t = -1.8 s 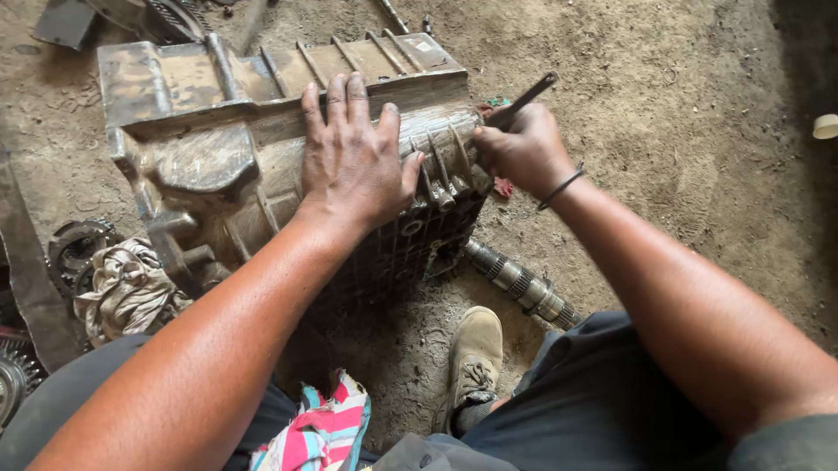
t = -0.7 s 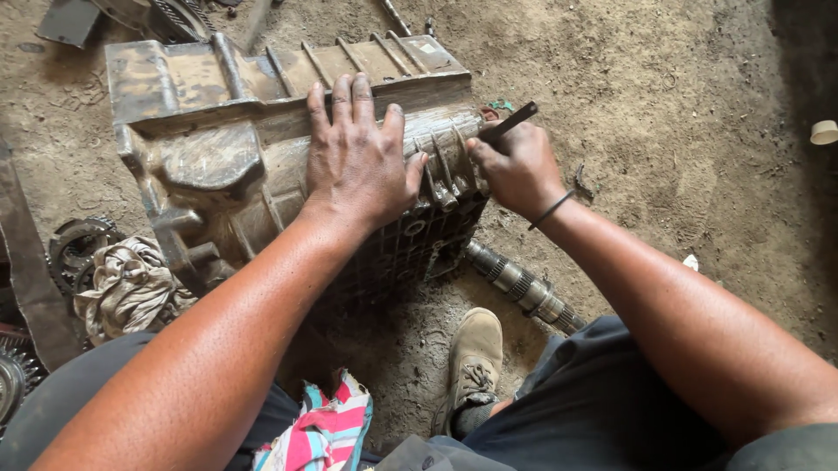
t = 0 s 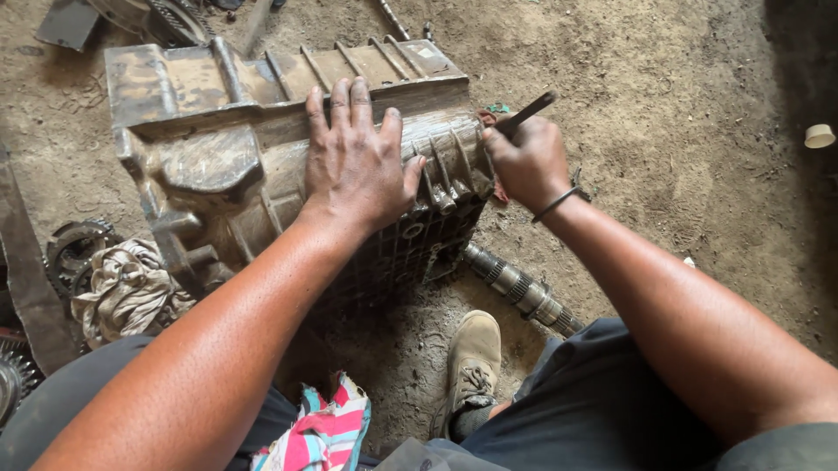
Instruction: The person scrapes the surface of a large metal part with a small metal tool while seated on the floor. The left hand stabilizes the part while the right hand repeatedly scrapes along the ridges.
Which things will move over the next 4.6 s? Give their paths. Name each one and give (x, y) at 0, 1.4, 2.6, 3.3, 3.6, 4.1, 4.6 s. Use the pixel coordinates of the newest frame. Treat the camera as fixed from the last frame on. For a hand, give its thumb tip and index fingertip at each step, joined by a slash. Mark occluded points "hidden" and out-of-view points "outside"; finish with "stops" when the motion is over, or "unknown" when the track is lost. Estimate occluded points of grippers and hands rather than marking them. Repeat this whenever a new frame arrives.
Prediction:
thin dark metal scraper blade: (519, 118) (520, 136) (508, 149) (527, 139) (529, 134) (528, 132) (526, 126)
right hand: (492, 127)/(483, 146) (484, 145)/(479, 155) (483, 152)/(481, 164) (487, 149)/(481, 164) (489, 143)/(484, 162) (493, 138)/(484, 158) (489, 135)/(481, 152)

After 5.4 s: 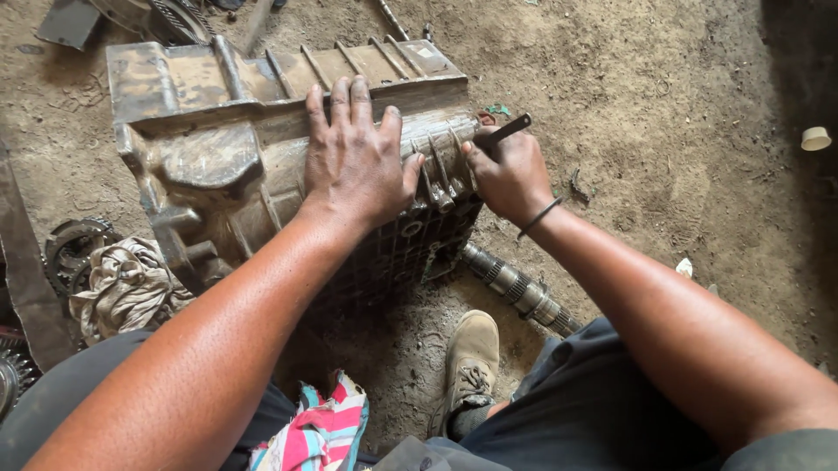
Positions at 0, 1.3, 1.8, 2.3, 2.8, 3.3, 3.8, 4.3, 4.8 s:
thin dark metal scraper blade: (500, 133) (494, 121) (496, 123) (516, 105) (521, 98) (508, 115) (500, 116) (497, 124) (514, 117)
right hand: (475, 135)/(474, 151) (477, 127)/(475, 154) (472, 122)/(484, 149) (479, 121)/(476, 138) (481, 112)/(475, 136) (476, 149)/(475, 163) (469, 157)/(472, 173) (471, 164)/(473, 178) (484, 156)/(484, 169)

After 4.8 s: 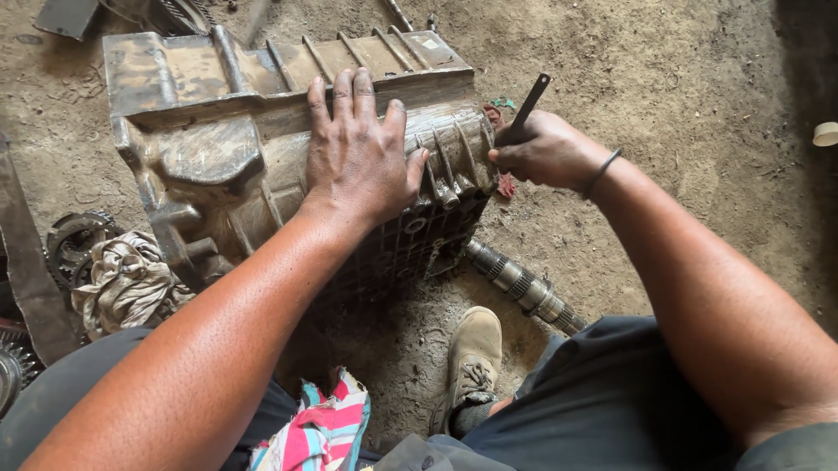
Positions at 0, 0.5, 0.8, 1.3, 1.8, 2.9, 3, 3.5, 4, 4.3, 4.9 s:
thin dark metal scraper blade: (522, 113) (512, 133) (519, 129) (530, 130) (528, 138) (546, 109) (538, 131) (545, 119) (543, 103) (535, 106) (528, 116)
right hand: (490, 153)/(491, 166) (487, 152)/(498, 164) (489, 134)/(495, 145) (493, 140)/(496, 146) (492, 152)/(501, 164) (500, 124)/(507, 146) (500, 157)/(507, 171) (502, 146)/(504, 162) (503, 113)/(499, 134) (501, 125)/(500, 143) (499, 119)/(505, 141)

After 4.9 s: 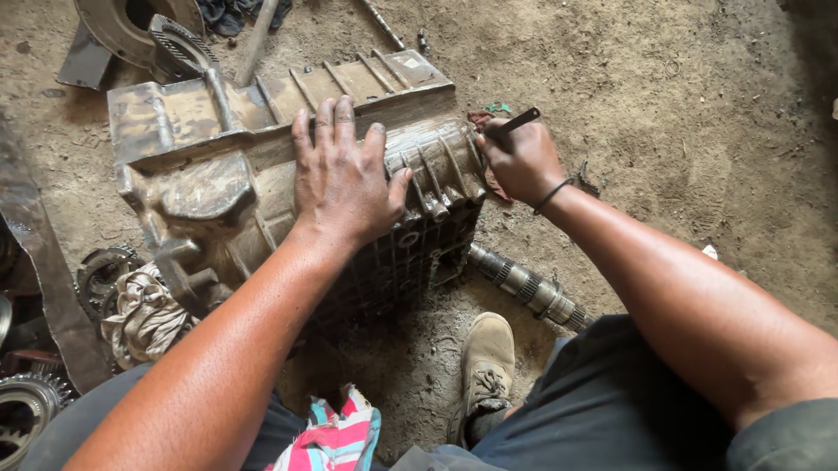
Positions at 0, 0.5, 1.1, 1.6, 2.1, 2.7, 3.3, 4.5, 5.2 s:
thin dark metal scraper blade: (511, 124) (519, 109) (503, 136) (504, 121) (517, 123) (511, 135) (509, 123) (517, 135) (503, 134)
right hand: (482, 130)/(490, 150) (483, 144)/(487, 159) (473, 147)/(474, 155) (471, 140)/(471, 145) (484, 138)/(496, 151) (480, 159)/(483, 160) (473, 145)/(476, 147) (486, 163)/(494, 172) (473, 135)/(485, 149)

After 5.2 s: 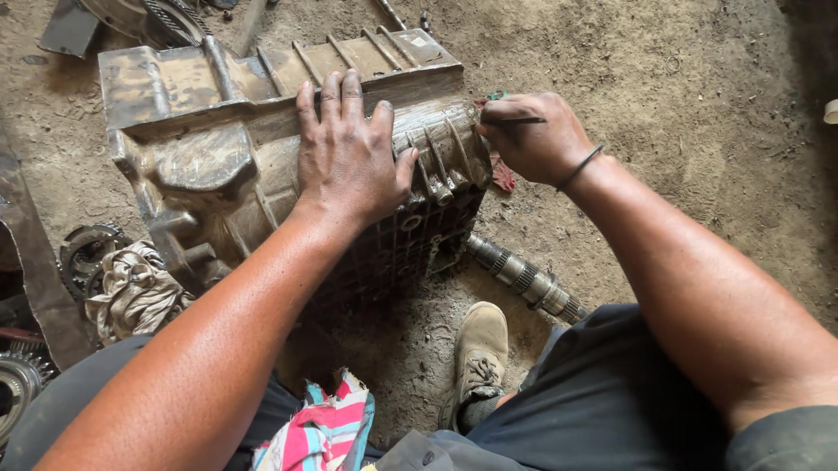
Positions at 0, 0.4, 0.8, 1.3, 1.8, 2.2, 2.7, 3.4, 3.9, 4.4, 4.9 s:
thin dark metal scraper blade: (511, 120) (516, 120) (513, 127) (527, 124) (530, 118) (536, 110) (533, 117) (535, 130) (523, 112) (533, 116) (527, 128)
right hand: (480, 119)/(491, 134) (482, 130)/(484, 133) (482, 143)/(482, 144) (484, 144)/(495, 157) (491, 152)/(506, 165) (493, 144)/(492, 145) (493, 143)/(491, 141) (503, 166)/(500, 161) (495, 151)/(500, 164) (494, 155)/(498, 165) (492, 166)/(499, 174)

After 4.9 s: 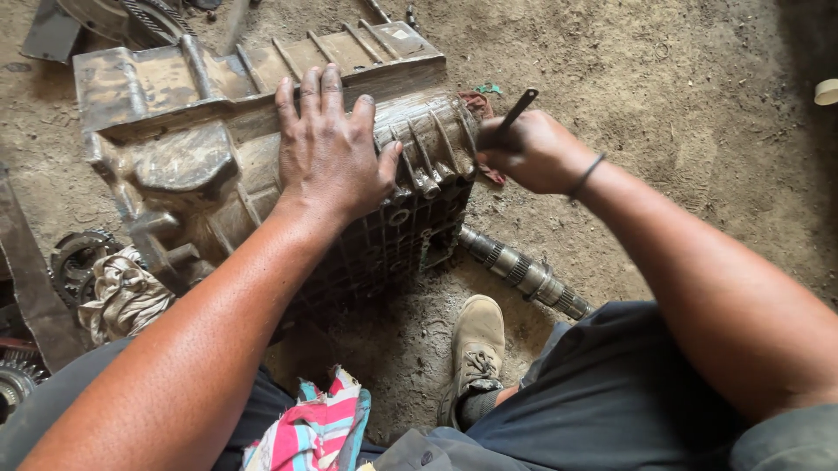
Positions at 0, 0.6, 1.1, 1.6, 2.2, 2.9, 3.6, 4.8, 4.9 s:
thin dark metal scraper blade: (509, 118) (499, 122) (502, 111) (512, 119) (504, 143) (510, 125) (490, 103) (488, 122) (478, 123)
right hand: (476, 158)/(483, 166) (469, 148)/(476, 150) (471, 148)/(479, 155) (488, 160)/(490, 164) (491, 178)/(500, 187) (492, 157)/(494, 163) (465, 137)/(467, 138) (461, 145)/(462, 150) (463, 138)/(480, 148)

